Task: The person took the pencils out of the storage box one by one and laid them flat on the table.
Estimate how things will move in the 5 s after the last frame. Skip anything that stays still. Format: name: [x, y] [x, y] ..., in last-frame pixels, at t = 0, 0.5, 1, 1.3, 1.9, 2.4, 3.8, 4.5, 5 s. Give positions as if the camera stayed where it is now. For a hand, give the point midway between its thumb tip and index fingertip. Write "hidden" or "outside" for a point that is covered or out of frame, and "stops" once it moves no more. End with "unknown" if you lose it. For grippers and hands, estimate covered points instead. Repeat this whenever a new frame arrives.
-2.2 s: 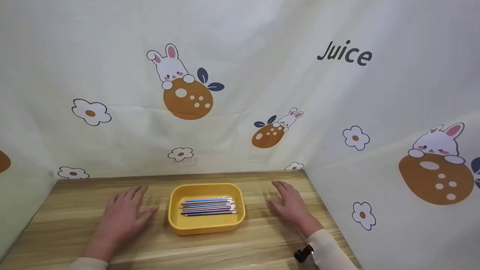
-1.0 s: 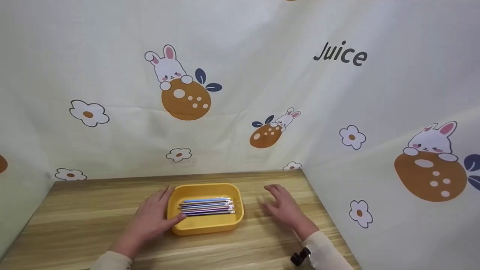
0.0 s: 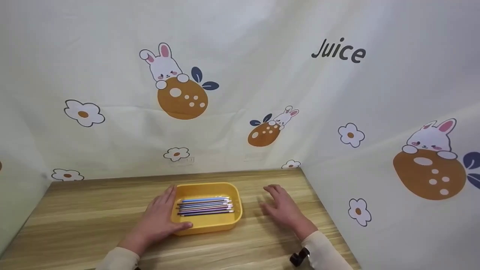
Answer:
dark blue striped pencil: [207, 214] [207, 214] [207, 214] [207, 214] [206, 215] [207, 216] [217, 198] [237, 185] [250, 180]
right hand: [260, 197] [237, 197] [210, 210] [205, 215] [203, 219] [203, 219] [215, 200] [234, 189] [246, 183]

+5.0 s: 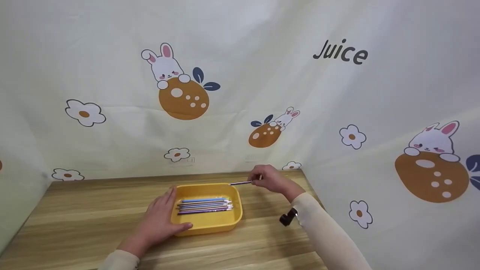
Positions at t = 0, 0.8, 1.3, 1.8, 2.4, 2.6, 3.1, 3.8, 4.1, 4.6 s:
dark blue striped pencil: [251, 181] [263, 179] [263, 181] [263, 187] stops
right hand: [247, 184] [259, 181] [260, 184] [260, 189] [258, 191] [258, 191] [258, 192] [245, 188] [233, 188] [213, 201]

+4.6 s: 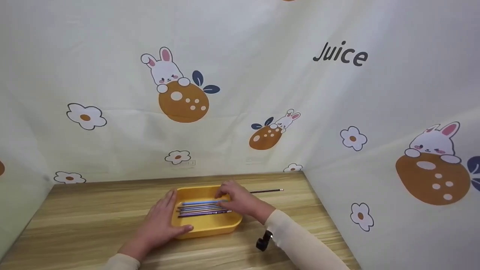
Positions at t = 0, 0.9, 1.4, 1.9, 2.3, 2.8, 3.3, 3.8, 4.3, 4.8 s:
blue striped pencil: [205, 214] [205, 214] [205, 216] [205, 217] [206, 216] [204, 213] [209, 207] [218, 203] [233, 197] [249, 193]
right hand: [213, 204] [203, 217] [204, 218] [203, 218] [206, 219] [205, 216] [212, 210] [222, 204] [234, 200] [249, 196]

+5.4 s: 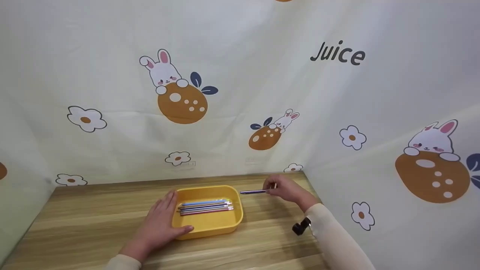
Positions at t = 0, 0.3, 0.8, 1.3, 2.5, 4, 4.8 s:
right hand: [262, 194] [266, 193] [268, 194] [267, 196] [265, 199] [220, 198] [205, 214]

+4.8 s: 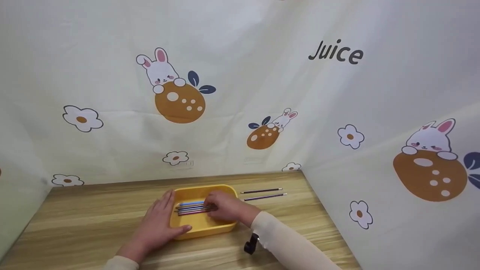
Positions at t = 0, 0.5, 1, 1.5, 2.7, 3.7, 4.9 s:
red striped pencil: [204, 212] [204, 212] [205, 214] [205, 215] [203, 211] [214, 206] [242, 200]
right hand: [204, 214] [202, 215] [201, 217] [202, 217] [202, 214] [219, 208] [242, 203]

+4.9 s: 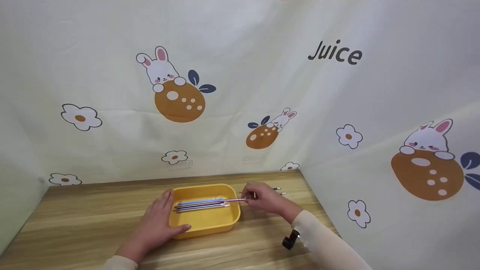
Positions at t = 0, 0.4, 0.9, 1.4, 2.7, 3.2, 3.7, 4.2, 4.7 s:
red striped pencil: [241, 200] [250, 198] [259, 197] [265, 197] stops
right hand: [241, 202] [250, 200] [258, 199] [263, 199] [263, 202] [262, 203] [261, 203] [261, 203] [251, 198]

